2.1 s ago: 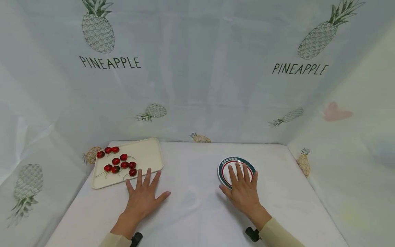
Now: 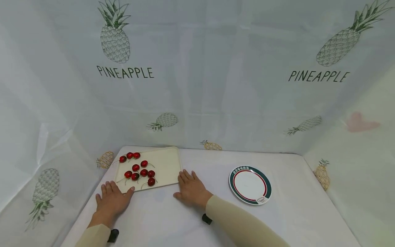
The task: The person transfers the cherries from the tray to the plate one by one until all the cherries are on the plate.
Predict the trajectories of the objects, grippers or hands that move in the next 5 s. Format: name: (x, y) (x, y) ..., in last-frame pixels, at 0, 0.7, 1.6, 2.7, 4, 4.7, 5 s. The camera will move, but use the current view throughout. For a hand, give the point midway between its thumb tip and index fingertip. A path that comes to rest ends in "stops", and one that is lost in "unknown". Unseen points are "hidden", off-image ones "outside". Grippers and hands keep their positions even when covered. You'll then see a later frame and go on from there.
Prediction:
cream rectangular tray: (149, 169) (170, 176) (188, 182) (192, 183) stops
left hand: (119, 187) (140, 191) (159, 196) (162, 197) unknown
right hand: (176, 188) (198, 201) (218, 215) (225, 212) (275, 179) (267, 183) (266, 182)

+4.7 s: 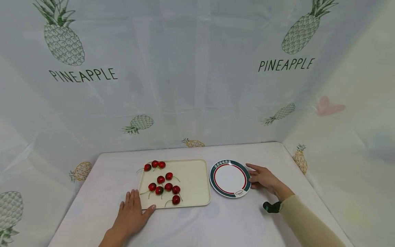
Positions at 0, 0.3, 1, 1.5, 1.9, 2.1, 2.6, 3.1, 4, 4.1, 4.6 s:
red cherry with stem: (152, 187) (152, 187) (152, 187) (152, 187) (152, 187) (152, 187) (152, 187) (152, 187) (157, 179) (159, 177) (180, 167)

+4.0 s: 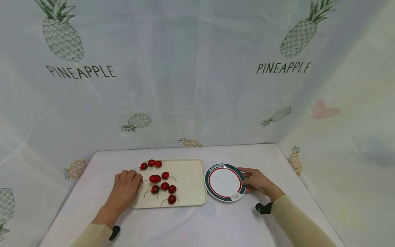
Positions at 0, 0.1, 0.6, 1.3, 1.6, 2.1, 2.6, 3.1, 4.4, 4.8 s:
red cherry with stem: (153, 178) (155, 176) (177, 167) (212, 165) (220, 167) (226, 169) (226, 173) stops
left hand: (139, 185) (142, 183) (164, 172) (201, 168) (210, 170) (216, 170) (218, 171) (218, 171) (192, 177) (159, 180)

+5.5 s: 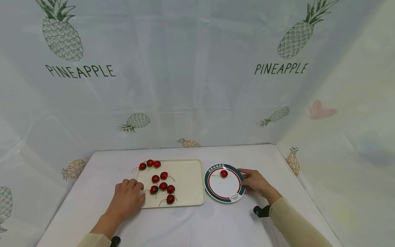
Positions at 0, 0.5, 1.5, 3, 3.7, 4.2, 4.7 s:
dark red cherry with stem: (154, 189) (154, 189) (153, 192) (163, 176) (182, 167) (205, 168) (223, 178)
left hand: (141, 195) (140, 197) (141, 194) (149, 181) (170, 171) (195, 170) (214, 178)

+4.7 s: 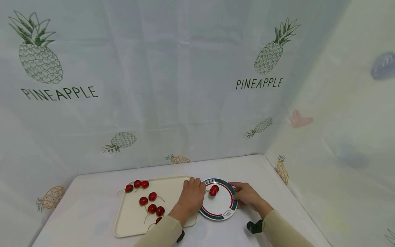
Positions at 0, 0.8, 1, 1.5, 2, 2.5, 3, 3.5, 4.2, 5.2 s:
left hand: (204, 193) (208, 192) (207, 192) (200, 191) (169, 203) (139, 218) (140, 225) (139, 225) (138, 226) (143, 225)

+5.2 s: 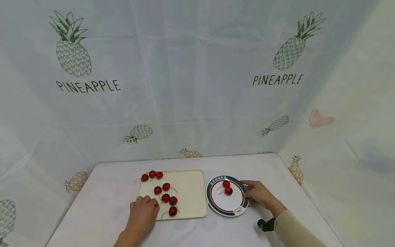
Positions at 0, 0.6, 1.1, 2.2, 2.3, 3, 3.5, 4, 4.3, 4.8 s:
red cherry with stem: (165, 198) (165, 195) (167, 191) (218, 190) (223, 191) (237, 193) (236, 189) stops
left hand: (157, 213) (156, 205) (157, 202) (210, 196) (215, 197) (230, 196) (229, 194) (230, 194) (228, 193) (223, 194)

